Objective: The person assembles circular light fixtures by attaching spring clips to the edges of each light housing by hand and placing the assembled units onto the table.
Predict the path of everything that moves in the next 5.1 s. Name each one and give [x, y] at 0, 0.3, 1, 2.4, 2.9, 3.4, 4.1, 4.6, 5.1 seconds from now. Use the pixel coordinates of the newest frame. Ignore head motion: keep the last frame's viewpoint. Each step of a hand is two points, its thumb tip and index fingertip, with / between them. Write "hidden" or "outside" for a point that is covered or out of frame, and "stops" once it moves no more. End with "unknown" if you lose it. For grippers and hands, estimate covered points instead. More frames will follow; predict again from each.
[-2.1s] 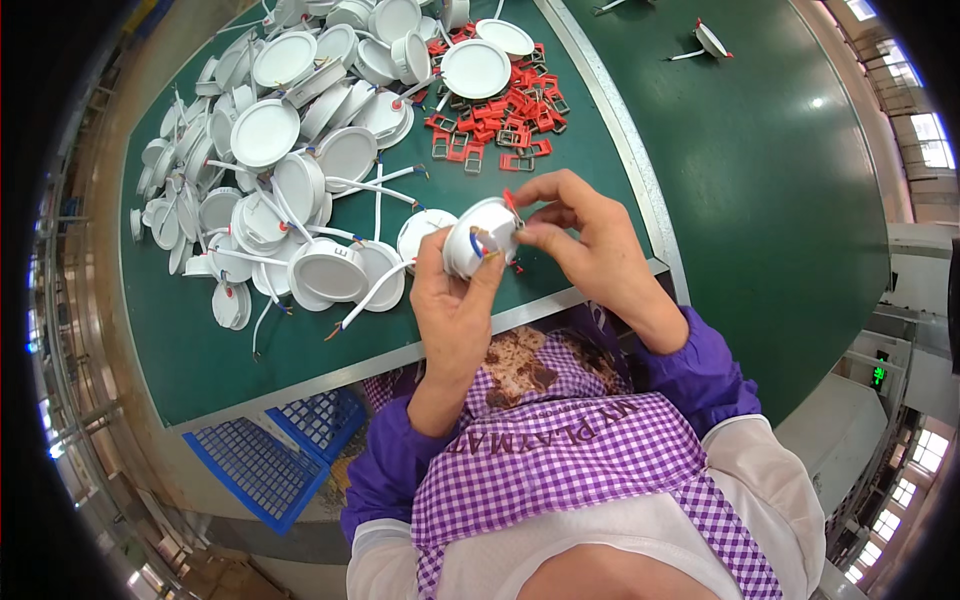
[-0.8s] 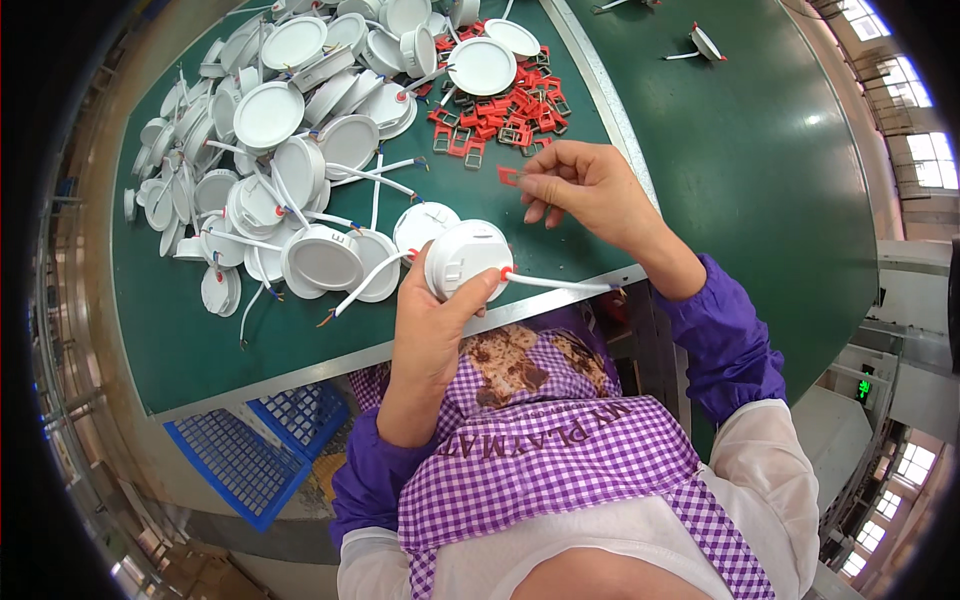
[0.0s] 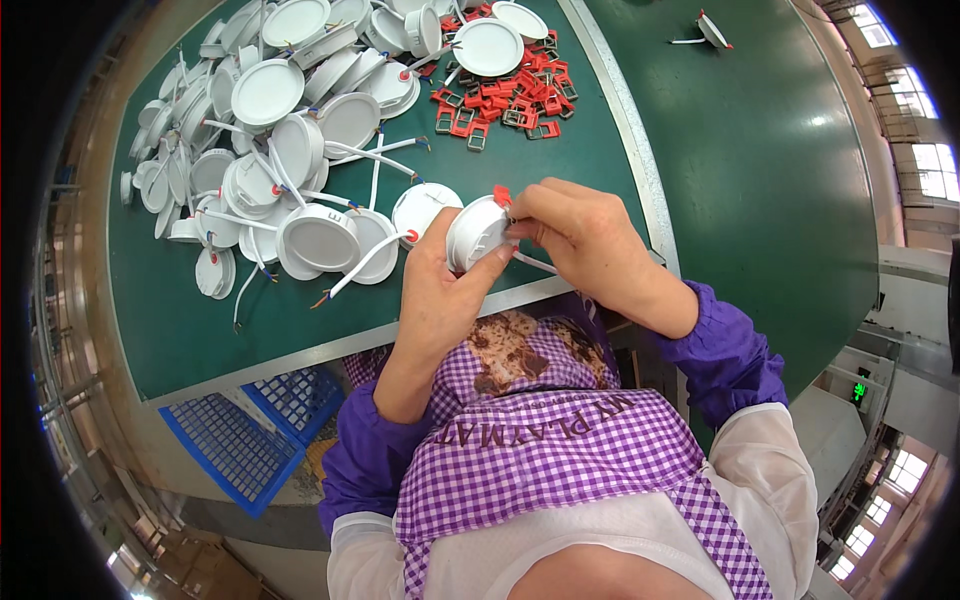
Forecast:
round white light fixture: [478, 235] [504, 253] [700, 39] stops
round white light fixture: [425, 213] [425, 213] [431, 212] [478, 238] [499, 260] [483, 267] [455, 211] [452, 213] [469, 223]
red spring clip: [502, 198] [539, 216] hidden hidden hidden hidden hidden hidden hidden
red spring clip: hidden [543, 132] [540, 132] [506, 200] [517, 215] [447, 251] [421, 249] [424, 247] [441, 257]
red spring clip: hidden hidden hidden [479, 137] [479, 137] [478, 130] [491, 193] [489, 190] [515, 191]
left hand: [511, 246]/[495, 227] [538, 271]/[523, 245] [446, 239]/[412, 212] [502, 243]/[476, 212] [503, 275]/[490, 225] [482, 256]/[469, 227] [464, 229]/[429, 203] [471, 229]/[439, 203] [494, 242]/[463, 211]
right hand: [527, 226]/[524, 211] [547, 251]/[531, 198] [549, 142]/[554, 129] [519, 230]/[522, 203] [528, 240]/[516, 205] [491, 158]/[488, 146] [512, 219]/[506, 203] [505, 221]/[506, 208] [511, 227]/[521, 176]

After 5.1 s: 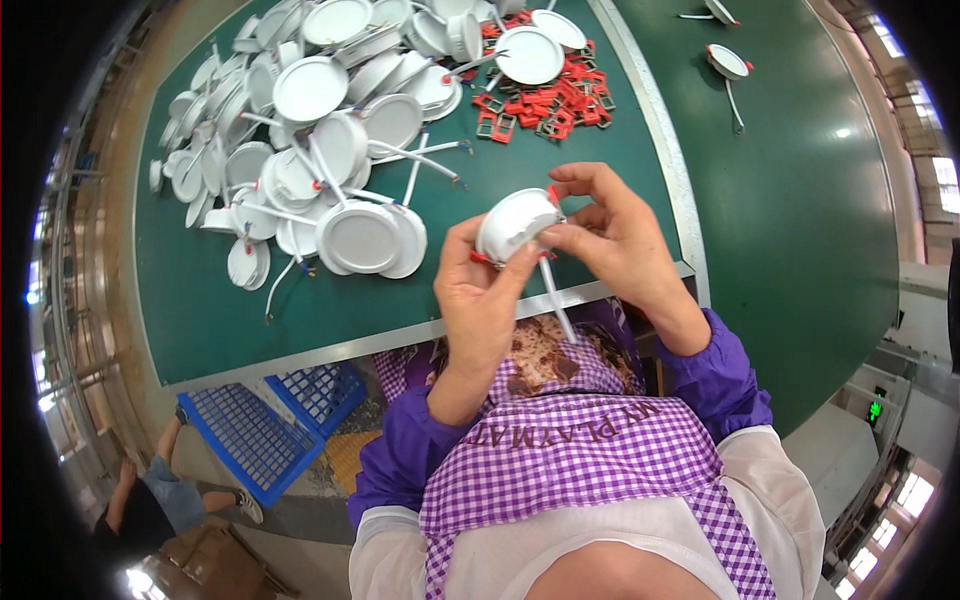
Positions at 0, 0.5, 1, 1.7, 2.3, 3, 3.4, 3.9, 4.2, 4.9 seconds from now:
round white light fixture: [518, 226] [618, 187] [746, 93] stops
round white light fixture: [358, 237] [358, 237] [352, 243] [522, 237] [515, 223] [524, 240] [539, 255] [501, 251] [502, 244] [518, 232]
red spring clip: [480, 258] [577, 205] hidden hidden hidden hidden hidden hidden hidden hidden
red spring clip: [554, 196] [652, 153] hidden hidden hidden hidden hidden hidden hidden hidden
red spring clip: hidden hidden [541, 127] [567, 185] [541, 195] [554, 205] [563, 220] hidden hidden hidden
red spring clip: hidden hidden hidden hidden hidden hidden hidden [556, 119] [550, 141] [535, 194]
left hand: [531, 246]/[502, 214] [539, 266]/[497, 202] [389, 252]/[326, 196] [514, 246]/[492, 199] [526, 235]/[488, 190] [527, 252]/[496, 209] [544, 266]/[517, 217] [503, 272]/[476, 228] [518, 261]/[496, 219] [536, 241]/[512, 217]
right hand: [547, 231]/[558, 182] [645, 186]/[639, 151] [551, 143]/[557, 137] [588, 189]/[587, 180] [568, 231]/[562, 203] [557, 237]/[560, 194] [560, 244]/[560, 210] [558, 134]/[567, 128] [567, 145]/[571, 141] [568, 232]/[558, 198]

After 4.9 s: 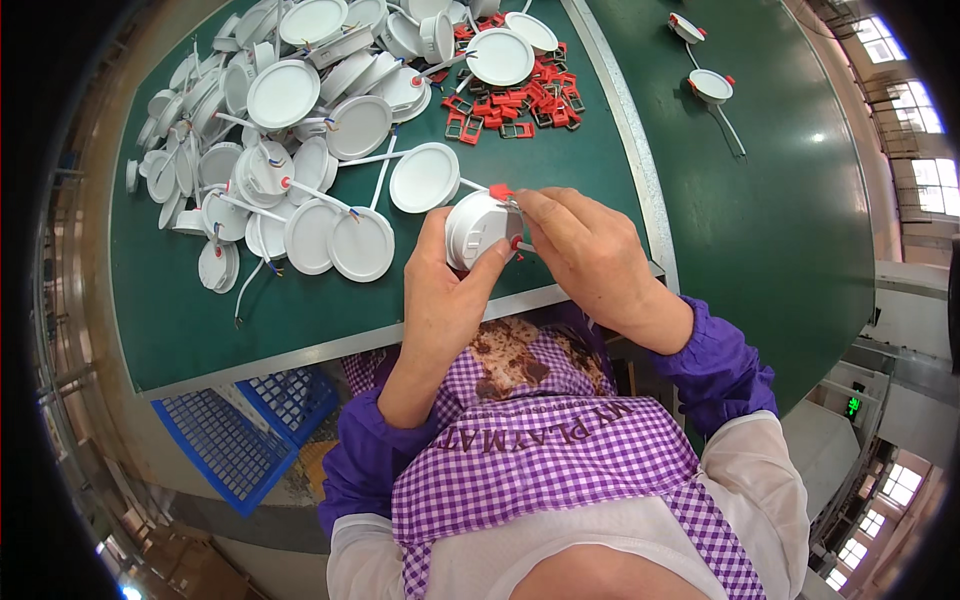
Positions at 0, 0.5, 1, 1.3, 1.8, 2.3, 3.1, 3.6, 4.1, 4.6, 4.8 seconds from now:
round white light fixture: [483, 231] [484, 230] [516, 252] [555, 259] [704, 75] stops
round white light fixture: [425, 178] [425, 178] [425, 178] [425, 178] [430, 171] [474, 214] [470, 216] [469, 217] [482, 237] [485, 248] [464, 244]
red spring clip: [502, 193] [508, 198] [545, 220] [572, 214] hidden hidden hidden hidden hidden hidden hidden
red spring clip: [518, 130] [518, 130] [518, 130] [518, 130] [515, 129] [514, 154] [513, 205] [508, 204] [516, 212] [523, 224] hidden
left hand: [504, 241]/[479, 217] [507, 242]/[483, 217] [533, 274]/[516, 241] [562, 292]/[541, 233] [446, 201]/[466, 147] [461, 215]/[457, 186] [482, 218]/[463, 194] [484, 225]/[464, 197] [497, 246]/[480, 221] [502, 256]/[482, 224] [485, 260]/[460, 221]
right hand: [535, 233]/[525, 198] [536, 233]/[524, 210] [553, 257]/[550, 194] [591, 239]/[575, 201] [514, 132]/[523, 130] [552, 181]/[563, 177] [525, 225]/[528, 210] [518, 227]/[520, 215] [518, 237]/[526, 225] [522, 241]/[515, 206] [517, 174]/[502, 144]

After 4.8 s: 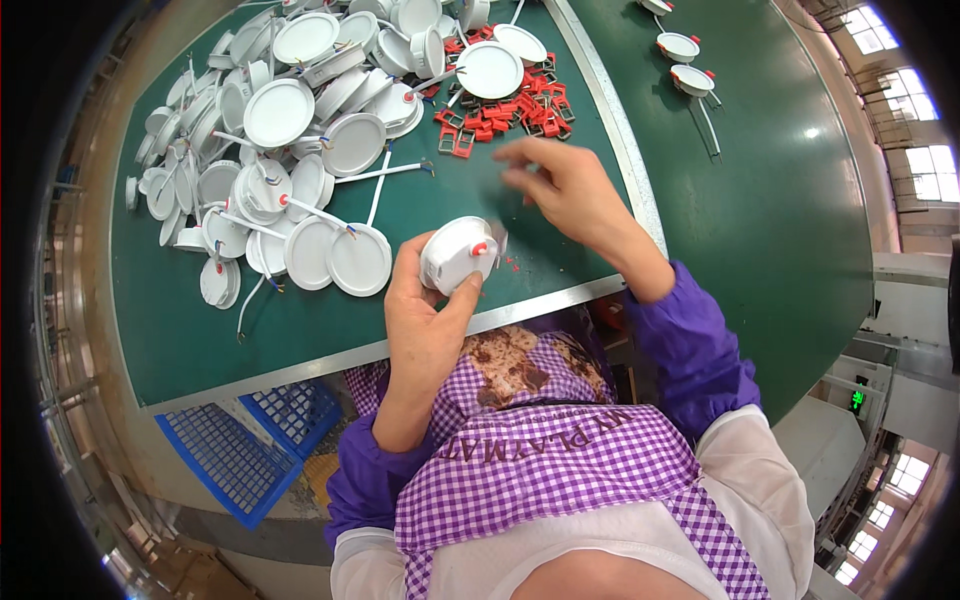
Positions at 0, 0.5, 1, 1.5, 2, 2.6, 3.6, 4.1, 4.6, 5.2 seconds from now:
round white light fixture: [459, 256] [450, 273] [444, 261] [448, 262] [463, 271] [517, 277] [704, 77] stops
round white light fixture: [358, 259] [358, 259] [358, 259] [358, 259] [358, 259] [358, 259] [365, 262] [436, 239] [439, 238] [460, 262]
red spring clip: [463, 144] [481, 155] [475, 221] [480, 230] [491, 236] [547, 234] hidden hidden hidden hidden
red spring clip: hidden hidden [444, 142] [444, 142] [444, 142] [444, 142] [455, 183] [462, 212] [468, 206] [494, 231]
left hand: [480, 271]/[454, 234] [466, 270]/[450, 241] [477, 265]/[455, 242] [481, 265]/[463, 245] [495, 284]/[482, 256] [555, 292]/[537, 258] [371, 272]/[323, 234] [454, 247]/[425, 218] [459, 246]/[433, 218] [475, 272]/[456, 244]
right hand: [510, 186]/[493, 156] [499, 163]/[498, 152] [502, 230]/[499, 214] [499, 258]/[499, 243] [511, 266]/[508, 251] [555, 271]/[538, 228] [481, 175]/[488, 166] [486, 230]/[488, 212] [493, 224]/[493, 217] [499, 258]/[491, 220]

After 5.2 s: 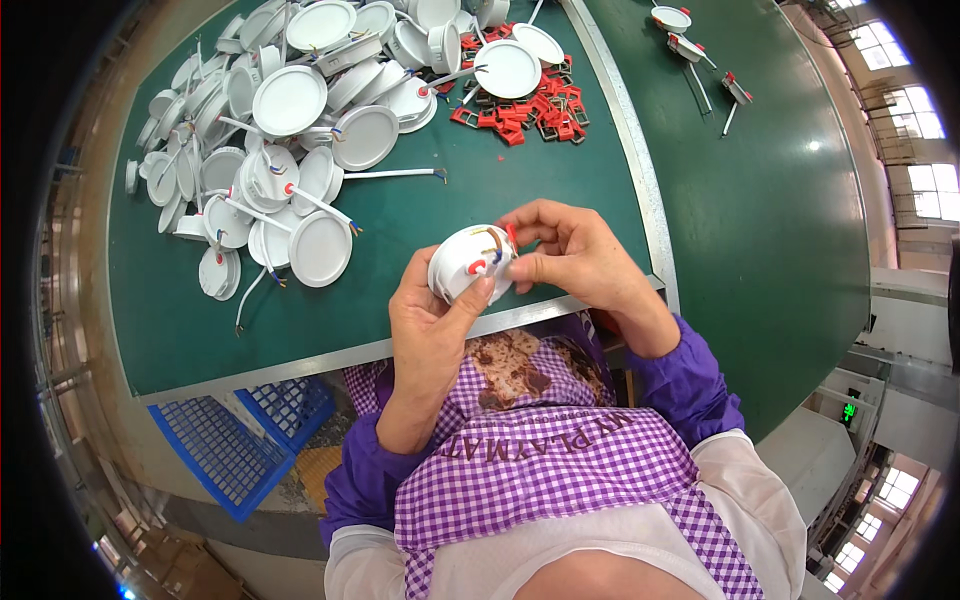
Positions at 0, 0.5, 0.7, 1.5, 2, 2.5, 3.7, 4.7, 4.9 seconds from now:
round white light fixture: [473, 264] [432, 258] [421, 253] [440, 260] [456, 251] [474, 264] [750, 123] stops
round white light fixture: [319, 247] [319, 247] [319, 247] [319, 247] [319, 247] [319, 247] [339, 260] [492, 239] [471, 251]
red spring clip: hidden [506, 137] [516, 132] [494, 166] [483, 213] [502, 224] hidden hidden hidden
red spring clip: hidden hidden hidden hidden [549, 171] [549, 171] [547, 165] [511, 183] [508, 187]
left hand: [488, 276]/[469, 245] [447, 266]/[424, 242] [423, 255]/[411, 239] [456, 255]/[440, 229] [477, 247]/[458, 227] [497, 266]/[484, 248] [353, 261]/[307, 220] [479, 274]/[446, 234] [481, 255]/[468, 234]
right hand: [512, 262]/[504, 222] [513, 162]/[509, 142] [506, 144]/[512, 134] [509, 181]/[513, 170] [507, 244]/[506, 234] [520, 252]/[521, 238] [554, 189]/[558, 180] [520, 208]/[519, 199] [526, 215]/[527, 195]

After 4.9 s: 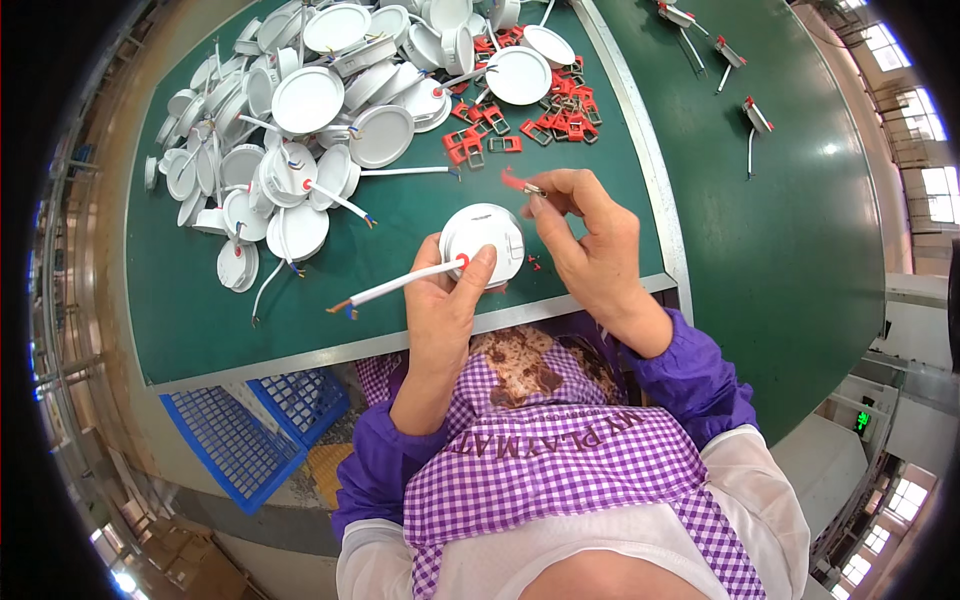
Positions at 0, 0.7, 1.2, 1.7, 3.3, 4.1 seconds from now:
round white light fixture: [482, 246] [483, 244] [509, 257] [502, 279] [460, 245] [485, 252]
red spring clip: [518, 183] [498, 213] [530, 225] [516, 236] hidden hidden
red spring clip: [506, 144] [506, 144] [506, 144] [506, 144] [490, 220] [509, 218]
left hand: [492, 249]/[480, 229] [505, 252]/[483, 227] [525, 271]/[509, 247] [514, 284]/[507, 258] [486, 249]/[467, 225] [506, 263]/[492, 240]
right hand: [535, 211]/[536, 191] [538, 242]/[518, 223] [529, 257]/[531, 209] [517, 270]/[507, 230] [514, 239]/[508, 219] [521, 250]/[526, 233]

